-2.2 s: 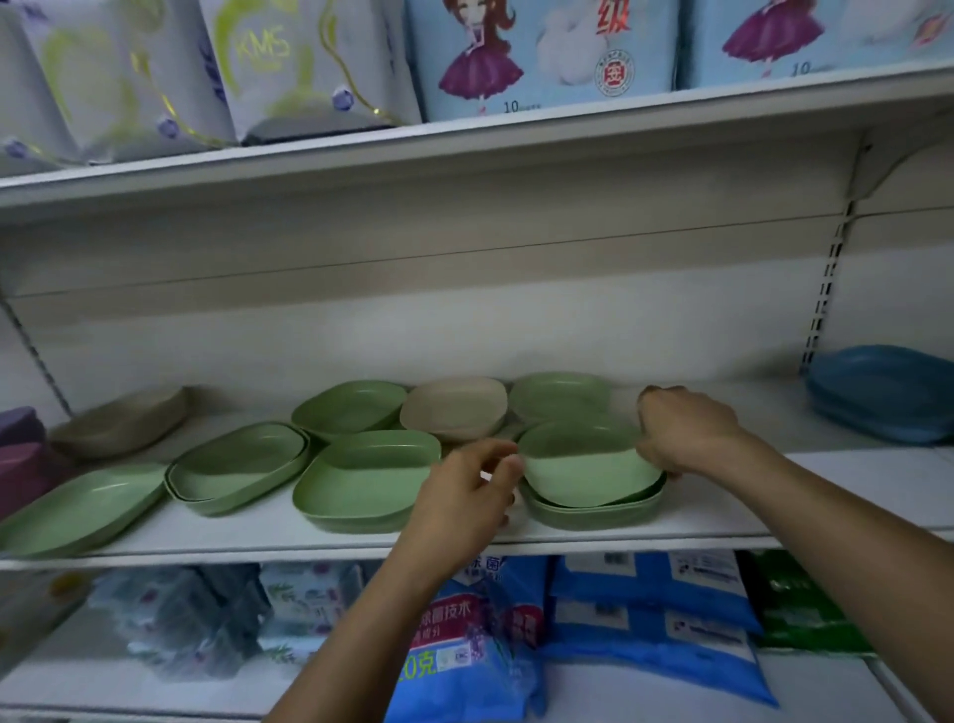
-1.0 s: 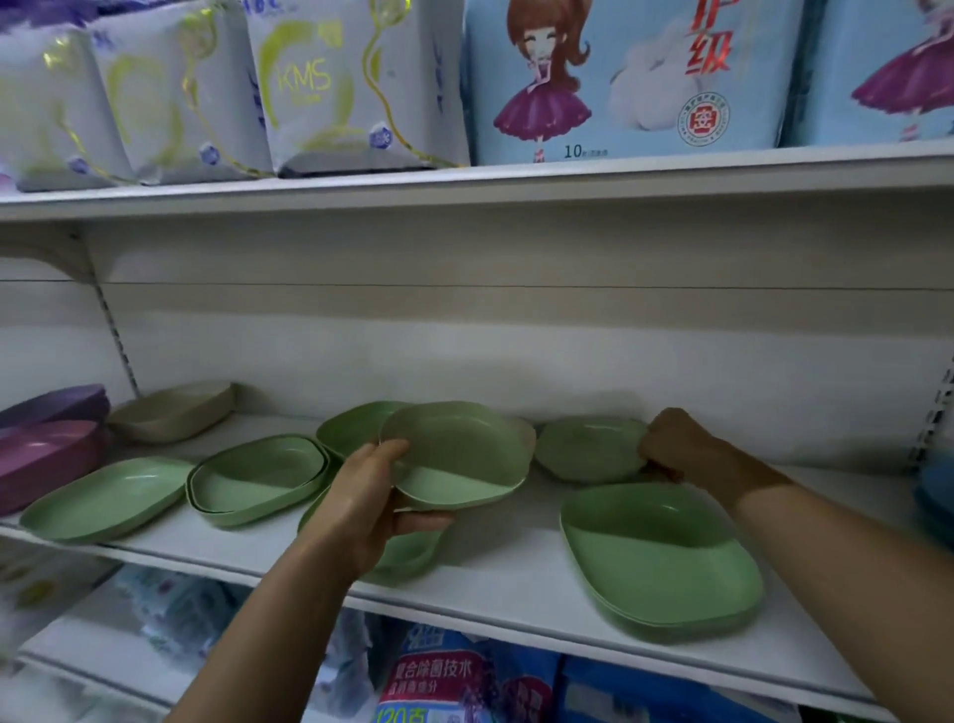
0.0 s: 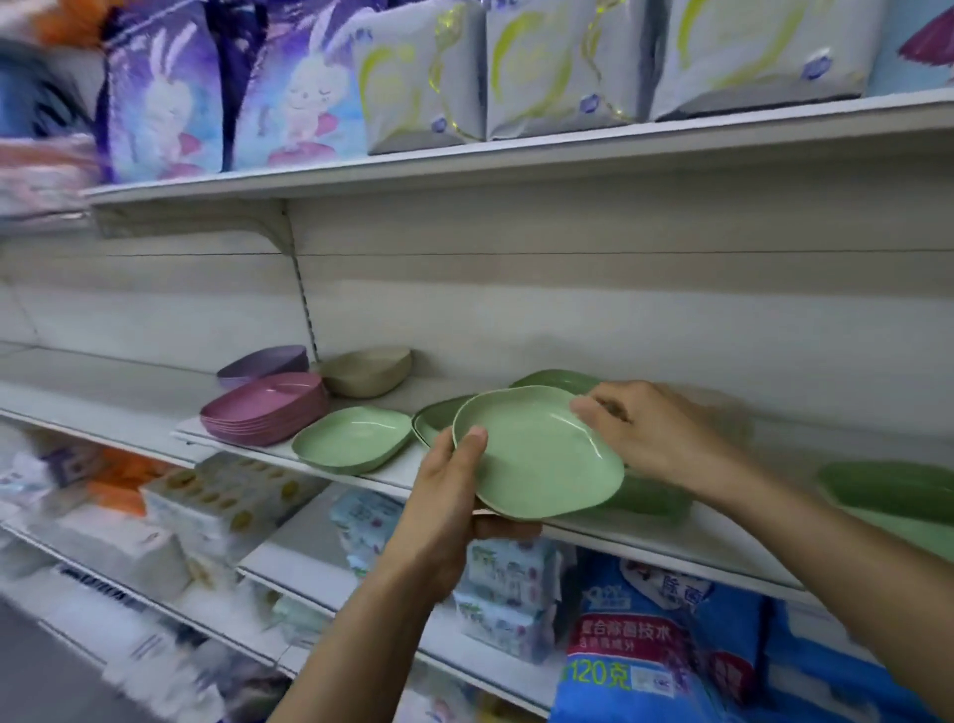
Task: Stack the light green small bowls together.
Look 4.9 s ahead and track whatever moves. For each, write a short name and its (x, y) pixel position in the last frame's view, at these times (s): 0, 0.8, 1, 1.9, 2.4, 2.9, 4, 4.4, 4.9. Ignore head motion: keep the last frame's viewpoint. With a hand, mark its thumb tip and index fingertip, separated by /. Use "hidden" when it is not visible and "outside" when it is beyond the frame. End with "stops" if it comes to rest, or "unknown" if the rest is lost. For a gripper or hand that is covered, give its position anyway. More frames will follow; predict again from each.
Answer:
light green small rounded bowl: (537, 452) (265, 407) (263, 414) hidden hidden hidden hidden hidden hidden
light green small rounded bowl: (440, 416) (505, 427) (519, 409) (382, 473) (549, 538) (950, 624) outside outside outside
left hand: (481, 428)/(503, 424) (276, 399)/(296, 392) (278, 403)/(301, 395) (255, 433)/(291, 431) (447, 486)/(485, 500) outside outside outside outside
right hand: (571, 396)/(584, 429) (533, 410)/(549, 394) (543, 370)/(549, 377) (363, 402)/(386, 435) (554, 472)/(567, 512) outside outside outside outside

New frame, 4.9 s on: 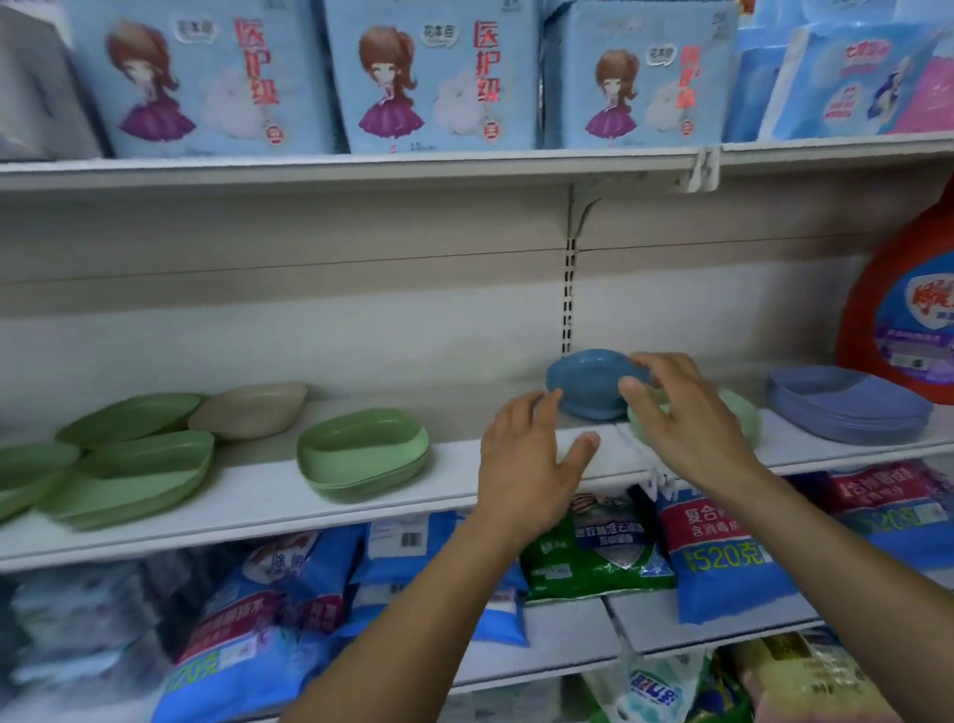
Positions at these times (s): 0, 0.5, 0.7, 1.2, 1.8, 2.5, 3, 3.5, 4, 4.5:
light green small rounded bowl: outside outside outside outside outside outside outside outside outside (27, 492)
light green square bowl: (362, 453) (362, 453) (364, 449) (149, 450) (97, 437) outside outside hidden hidden hidden
light green square bowl: (128, 479) (128, 479) (128, 479) (128, 479) (107, 479) outside outside hidden hidden hidden
light green square bowl: (27, 477) (27, 477) (27, 477) (27, 477) (27, 477) outside outside outside outside outside
left hand: (596, 428)/(558, 384) (253, 474)/(239, 438) (158, 494)/(159, 458) outside outside/(20, 471) outside outside outside outside outside
right hand: (628, 379)/(628, 356) (395, 425)/(424, 444) (408, 454)/(403, 465) (186, 446)/(184, 454) (138, 457)/(119, 471) outside/(24, 488) outside outside outside (141, 468)/(150, 489)

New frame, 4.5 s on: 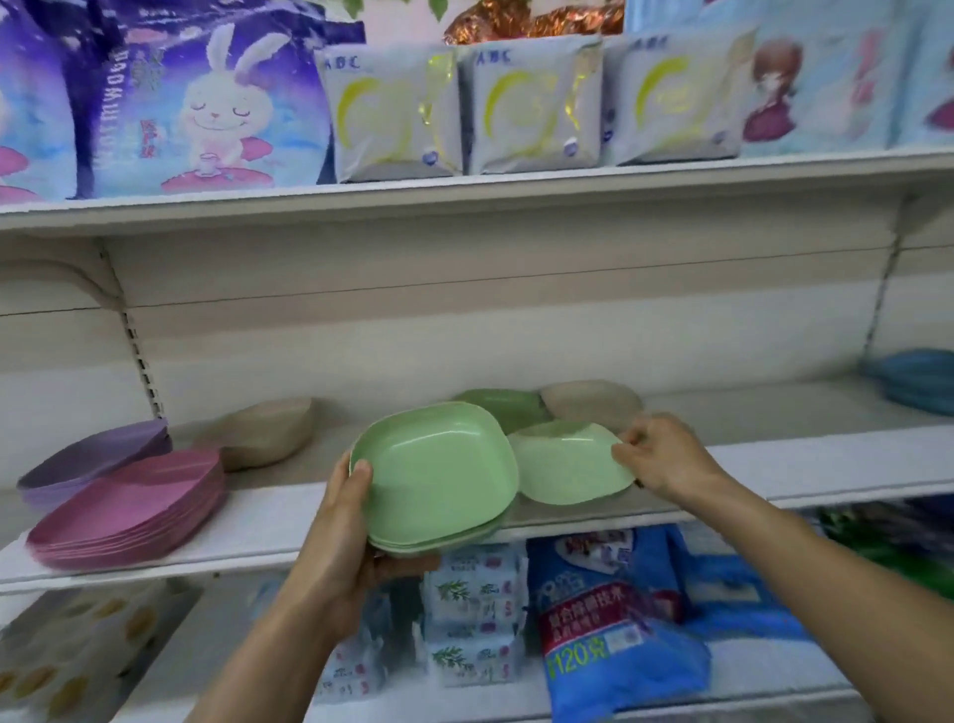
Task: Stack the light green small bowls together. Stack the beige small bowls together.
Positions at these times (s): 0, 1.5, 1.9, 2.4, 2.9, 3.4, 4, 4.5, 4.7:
light green small rounded bowl: (571, 462) outside outside stops
light green square bowl: (434, 474) (887, 428) (760, 447) (458, 485) (402, 487) hidden hidden hidden hidden
light green square bowl: (502, 405) (502, 405) (502, 405) (504, 413) (483, 385) (451, 462) (478, 460) stops
left hand: (367, 461)/(389, 444) (880, 406)/(868, 399) (742, 429)/(739, 413) (422, 468)/(429, 457) (346, 472)/(356, 458) (402, 438)/(408, 434) (417, 443)/(429, 434) (420, 429)/(419, 432) (411, 426)/(409, 421)
right hand: (622, 447)/(630, 467) outside (910, 382)/(892, 389) (559, 411)/(563, 425) (528, 412)/(520, 413) (516, 437)/(502, 414) (530, 442)/(526, 465) (636, 387)/(654, 383) (644, 413)/(648, 422)

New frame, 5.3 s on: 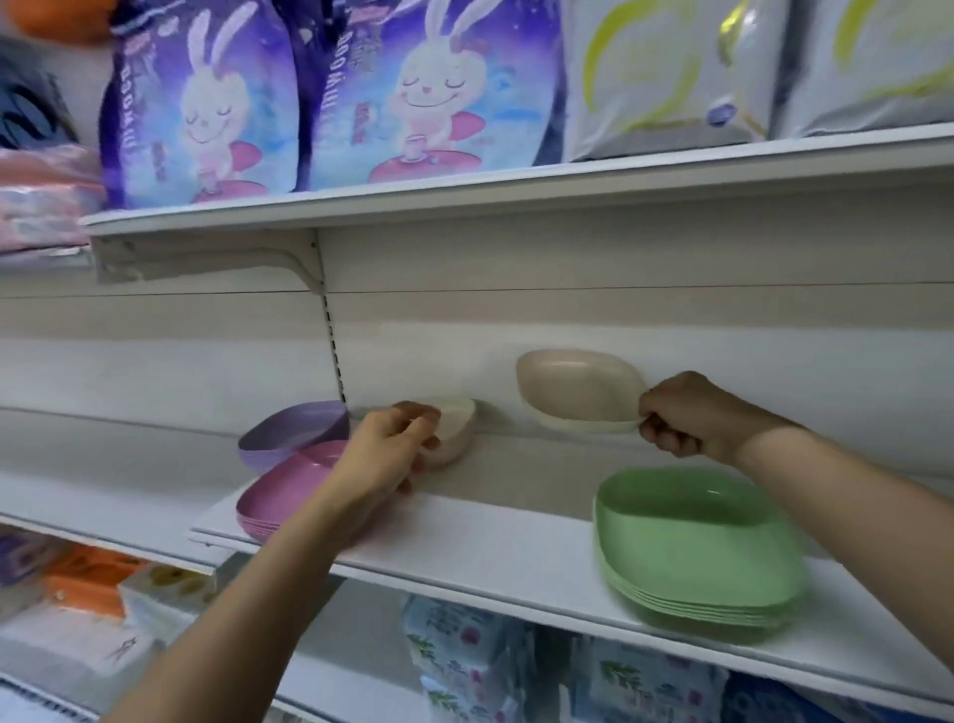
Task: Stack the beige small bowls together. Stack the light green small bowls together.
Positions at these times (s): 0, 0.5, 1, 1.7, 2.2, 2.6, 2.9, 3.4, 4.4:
light green square bowl: (698, 546) (698, 546) (698, 546) (698, 546) (698, 546) (698, 546) (698, 546) (698, 546) (808, 537)
beige small bowl: (581, 391) (421, 409) (445, 414) (510, 496) (487, 492) stops
stack of beige bowls: (447, 428) (447, 428) (440, 441) (503, 528) (484, 514) stops
left hand: (429, 417)/(445, 416) (398, 366)/(394, 384) (405, 406)/(408, 413) (436, 492)/(455, 466) (646, 537)/(624, 479) outside outside (799, 686)/(780, 621) (744, 546)/(744, 560)
right hand: (650, 415)/(641, 425) (462, 423)/(453, 436) (493, 434)/(484, 447) (582, 478)/(577, 482) (861, 605)/(847, 562) outside outside outside outside/(933, 586)

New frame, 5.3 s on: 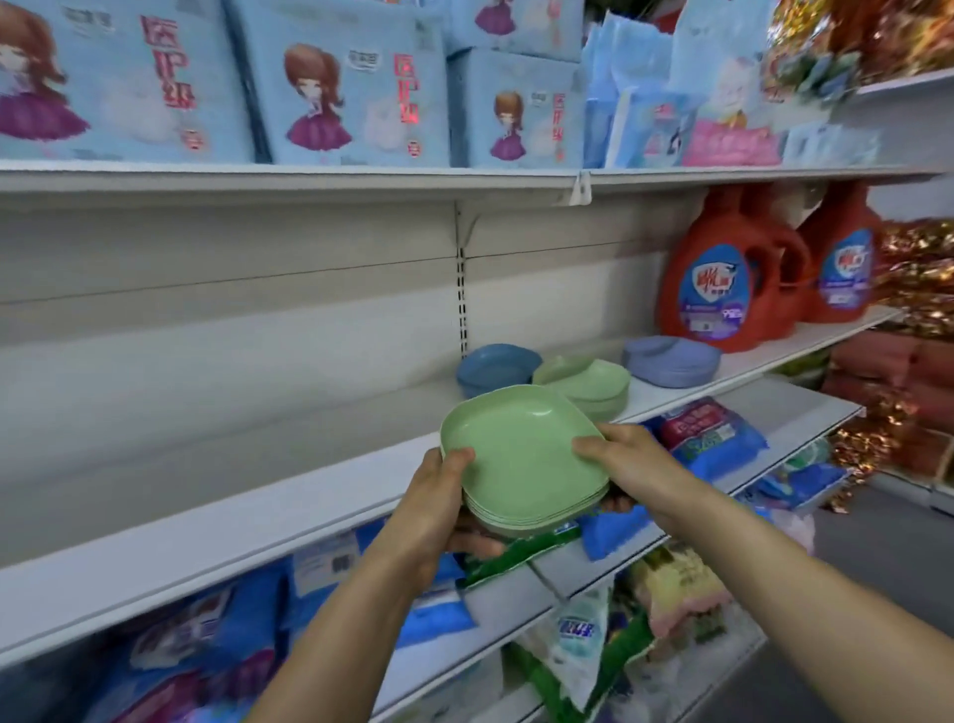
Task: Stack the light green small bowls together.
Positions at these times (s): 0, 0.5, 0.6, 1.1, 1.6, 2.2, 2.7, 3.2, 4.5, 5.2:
light green small rounded bowl: (584, 379) (583, 379) (581, 380) (571, 390) (558, 391) (436, 428) outside hidden hidden hidden
light green square bowl: (525, 456) (507, 409) (495, 406) (463, 412) (440, 427) (271, 542) outside hidden hidden hidden
stack of light green rounded bowls: (590, 395) (583, 396) (581, 397) (571, 406) (559, 408) (440, 446) outside hidden hidden hidden
left hand: (468, 452)/(478, 460) (464, 417)/(464, 416) (455, 414)/(453, 413) (422, 422)/(422, 422) (398, 453)/(397, 445) (209, 602)/(211, 588) unknown
right hand: (577, 447)/(570, 462) (620, 369)/(624, 393) (614, 367)/(638, 378) (610, 409)/(607, 423) (591, 414)/(584, 420) (472, 442)/(463, 449) (28, 660)/(23, 672) unknown

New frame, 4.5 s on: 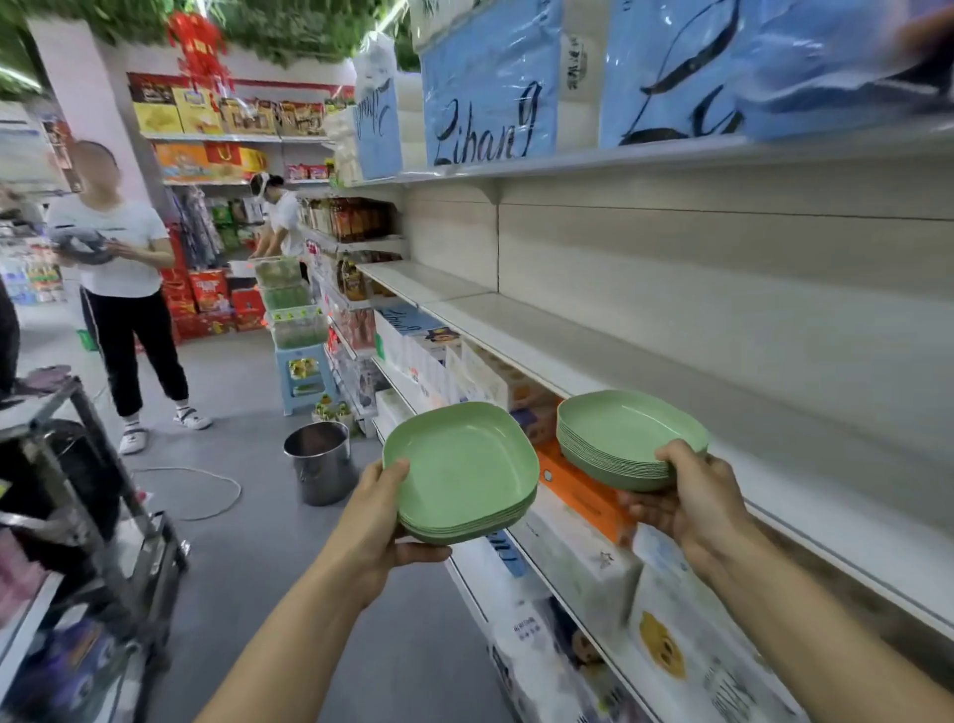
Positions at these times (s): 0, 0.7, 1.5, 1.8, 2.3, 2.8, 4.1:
light green small rounded bowl: (632, 428) (462, 321) (491, 281) (491, 278) (482, 274) (481, 273) (460, 260)
light green square bowl: (459, 470) (379, 339) (442, 288) (456, 283) (469, 282) (462, 272) (438, 253)
stack of light green rounded bowls: (632, 447) (460, 330) (489, 286) (489, 282) (480, 278) (479, 278) (458, 263)
left hand: (406, 461)/(415, 463) (349, 330)/(359, 329) (427, 283)/(430, 290) (450, 278)/(454, 284) (470, 283)/(472, 287) (467, 298)/(476, 296) (475, 276)/(493, 261)
right hand: (653, 452)/(649, 454) (486, 346)/(497, 350) (511, 300)/(525, 306) (510, 298)/(527, 306) (502, 293)/(518, 307) (495, 304)/(500, 305) (484, 285)/(508, 278)

